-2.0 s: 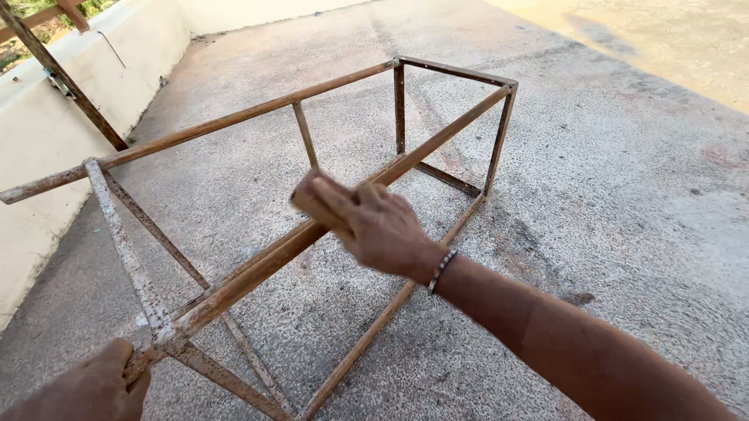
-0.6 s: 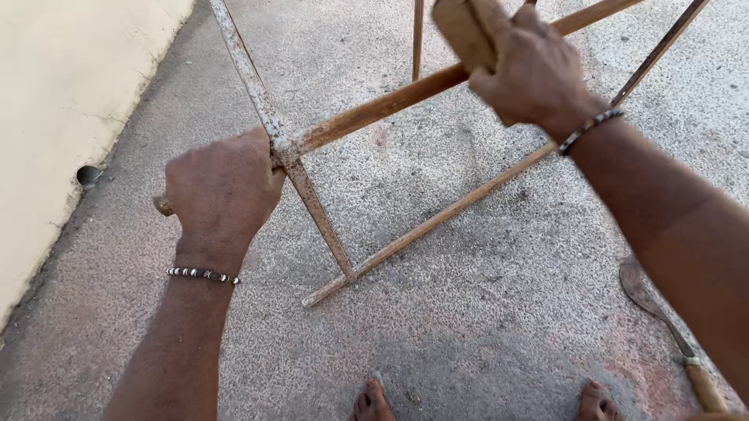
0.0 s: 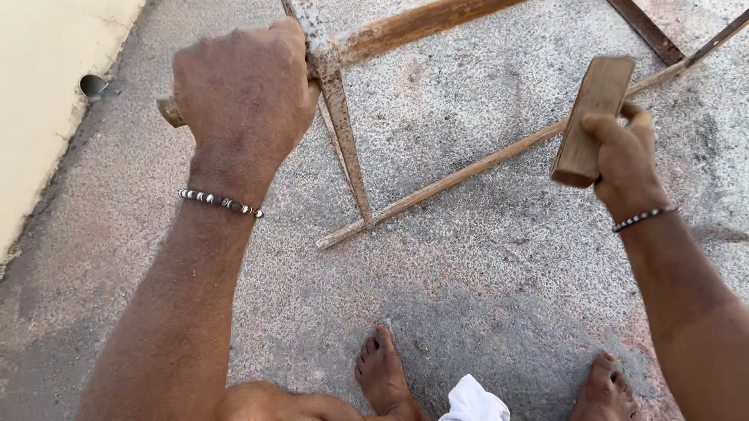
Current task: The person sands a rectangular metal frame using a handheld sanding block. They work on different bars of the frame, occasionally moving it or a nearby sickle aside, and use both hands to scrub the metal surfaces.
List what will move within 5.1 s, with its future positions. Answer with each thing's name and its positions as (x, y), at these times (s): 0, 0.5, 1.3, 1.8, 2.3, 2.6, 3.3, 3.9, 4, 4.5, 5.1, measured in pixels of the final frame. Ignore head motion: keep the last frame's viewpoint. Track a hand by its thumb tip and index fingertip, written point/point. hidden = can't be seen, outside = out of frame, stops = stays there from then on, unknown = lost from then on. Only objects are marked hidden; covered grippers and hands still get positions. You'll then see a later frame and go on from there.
rusty rectangular metal frame: (433, 18) (426, 27) (449, 18) (469, 3) (440, 60) (413, 60) (409, 91) (403, 122) (405, 120) (420, 130) (441, 87)
brown sanding block: (593, 120) (515, 268) (515, 270) (515, 270) (521, 269) (511, 263) (530, 172) (521, 171) (524, 175) (566, 162) (596, 162)
left hand: (309, 74)/(274, 66) (313, 66)/(281, 59) (278, 87)/(236, 88) (291, 117)/(266, 108) (384, 326)/(376, 337) (387, 322)/(380, 333) (386, 334)/(381, 344) (390, 342)/(382, 351) (388, 343)/(383, 354) (395, 355)/(382, 351) (385, 337)/(373, 340)
right hand: (580, 119)/(618, 101) (515, 276)/(526, 247) (502, 165)/(492, 141) (491, 175)/(485, 164) (494, 224)/(494, 208) (502, 281)/(526, 234) (516, 187)/(528, 160) (509, 194)/(521, 166) (506, 194)/(519, 166) (545, 169)/(565, 143) (600, 172)/(592, 156)

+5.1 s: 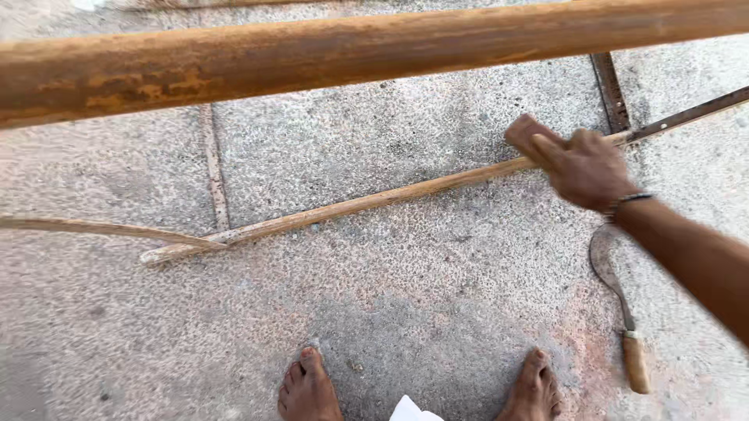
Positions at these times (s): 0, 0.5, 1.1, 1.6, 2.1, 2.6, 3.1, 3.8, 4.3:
rusty rectangular metal frame: (374, 49) (447, 55) (453, 114) (466, 110) (475, 96) (494, 89) (484, 88) (449, 54) (429, 48)
brown sanding block: (541, 146) (508, 172) (493, 188) (529, 178) (553, 164) (586, 150) (591, 146) (496, 182) (461, 179)
left hand: (316, 354)/(303, 352) (434, 213)/(422, 168) (383, 202)/(358, 178) (381, 200)/(359, 177) (379, 201)/(357, 180) (378, 200)/(357, 178) (377, 199)/(354, 179) stops
right hand: (548, 165)/(540, 144) (512, 202)/(519, 169) (514, 202)/(519, 168) (539, 181)/(554, 147) (557, 174)/(580, 145) (589, 161)/(611, 134) (587, 157)/(605, 133) (527, 190)/(540, 162) (504, 173)/(495, 192)

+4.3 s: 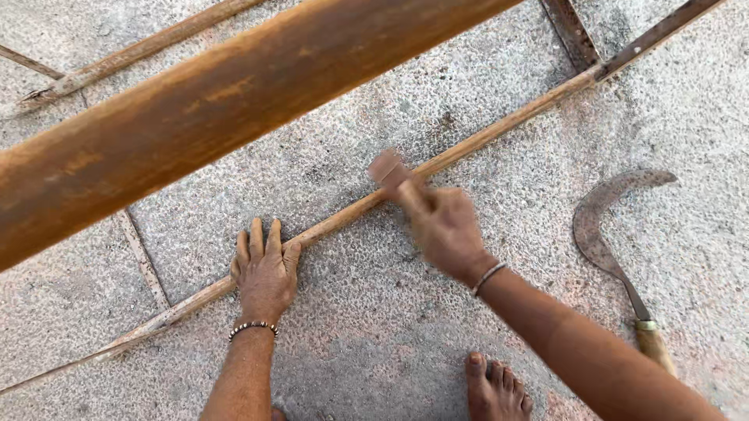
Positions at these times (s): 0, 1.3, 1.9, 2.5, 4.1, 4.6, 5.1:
rusty rectangular metal frame: (316, 56) (244, 115) (242, 123) (252, 65) stops
brown sanding block: (403, 187) (380, 198) (327, 190) (318, 245) (234, 280) (207, 285) (185, 282)
left hand: (298, 245)/(278, 225) (395, 223)/(350, 185) (352, 214)/(321, 175) (332, 259)/(306, 219) (251, 287)/(209, 264) (233, 287)/(183, 271) (222, 281)/(175, 265)
right hand: (425, 185)/(428, 202) (439, 196)/(447, 142) (436, 199)/(448, 145) (463, 210)/(473, 181) unknown

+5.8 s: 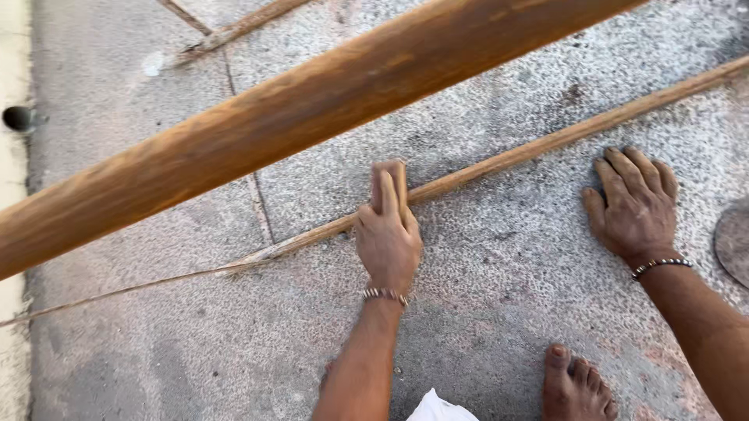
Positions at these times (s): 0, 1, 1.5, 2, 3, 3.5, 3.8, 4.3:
brown sanding block: (390, 194) (469, 160) (436, 254) (441, 260) (436, 263) (432, 264) (432, 267) (443, 266)
sickle with wooden handle: (735, 263) (735, 263) outside (588, 161) (668, 154) (686, 162) (561, 165) (448, 177)
left hand: (410, 210)/(385, 173) (475, 184)/(475, 131) (442, 274)/(436, 235) (450, 284)/(442, 239) (439, 285)/(437, 241) (434, 286)/(432, 243) (435, 286)/(435, 243) (449, 289)/(447, 243)
right hand: (590, 191)/(606, 166) (648, 213)/(666, 185) outside (619, 202)/(613, 178) (670, 200)/(672, 162) (672, 206)/(681, 170) (614, 206)/(608, 169) (514, 197)/(496, 169)

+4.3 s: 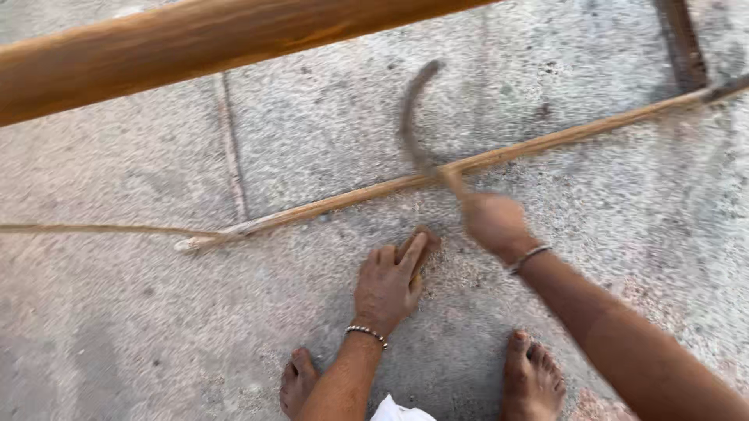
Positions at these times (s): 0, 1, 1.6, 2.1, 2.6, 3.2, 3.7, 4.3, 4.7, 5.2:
brown sanding block: (415, 256) (405, 276) (405, 276) (405, 276) (405, 276) (405, 276) (405, 276) (423, 275) (335, 202) (396, 177)
sickle with wooden handle: (429, 171) (416, 201) (339, 204) (359, 197) (378, 205) (330, 229) (296, 242) (580, 269) (591, 277) (584, 265)
left hand: (421, 278)/(425, 233) (432, 193)/(439, 210) (337, 200)/(353, 201) (366, 199)/(383, 199) (403, 197)/(415, 197) (365, 215)/(378, 215) (332, 227)/(344, 226) (420, 297)/(414, 252) (360, 224)/(335, 190) (411, 204)/(395, 156)
right hand: (486, 196)/(472, 169) (461, 228)/(454, 198) (442, 231)/(431, 205) (455, 221)/(443, 198) (488, 230)/(475, 199) (455, 233)/(437, 204) (408, 251)/(406, 222) (635, 350)/(639, 344) (614, 342)/(626, 331) (573, 280)/(584, 256)

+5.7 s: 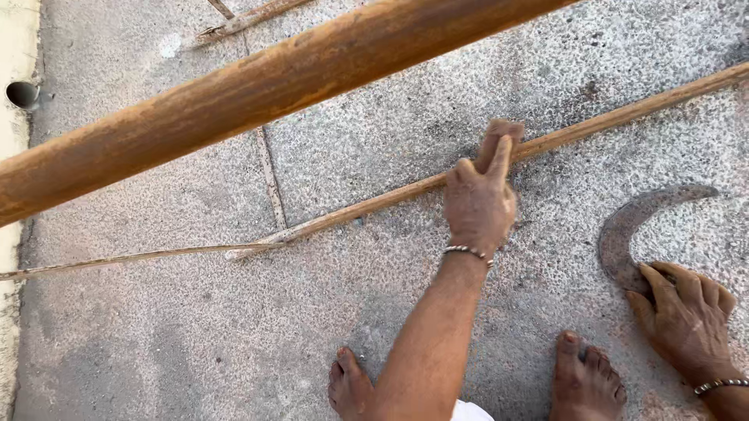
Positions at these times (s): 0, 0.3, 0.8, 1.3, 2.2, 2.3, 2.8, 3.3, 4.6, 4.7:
rusty rectangular metal frame: (345, 58) (345, 58) (345, 58) (345, 58) (486, 52) (489, 58) (519, 50) (524, 34) (504, 70) (490, 63)
brown sanding block: (496, 153) (370, 213) (403, 212) (547, 141) (578, 111) (697, 56) (714, 69) (668, 97) outside (673, 72)
sickle with wooden handle: (641, 288) (652, 285) (662, 287) (736, 255) stops
left hand: (489, 188)/(491, 137) (395, 222)/(375, 182) (426, 226)/(423, 182) (560, 180)/(559, 124) (442, 182)/(431, 169) (443, 185)/(433, 176) stops
right hand: (630, 303)/(646, 272) (629, 303)/(644, 274) (643, 312)/(657, 283) (586, 262)/(624, 224) (579, 132)/(578, 79) (656, 81)/(689, 20) (676, 105)/(698, 51) (664, 126)/(695, 79) (714, 65)/outside (641, 95)/(658, 30)

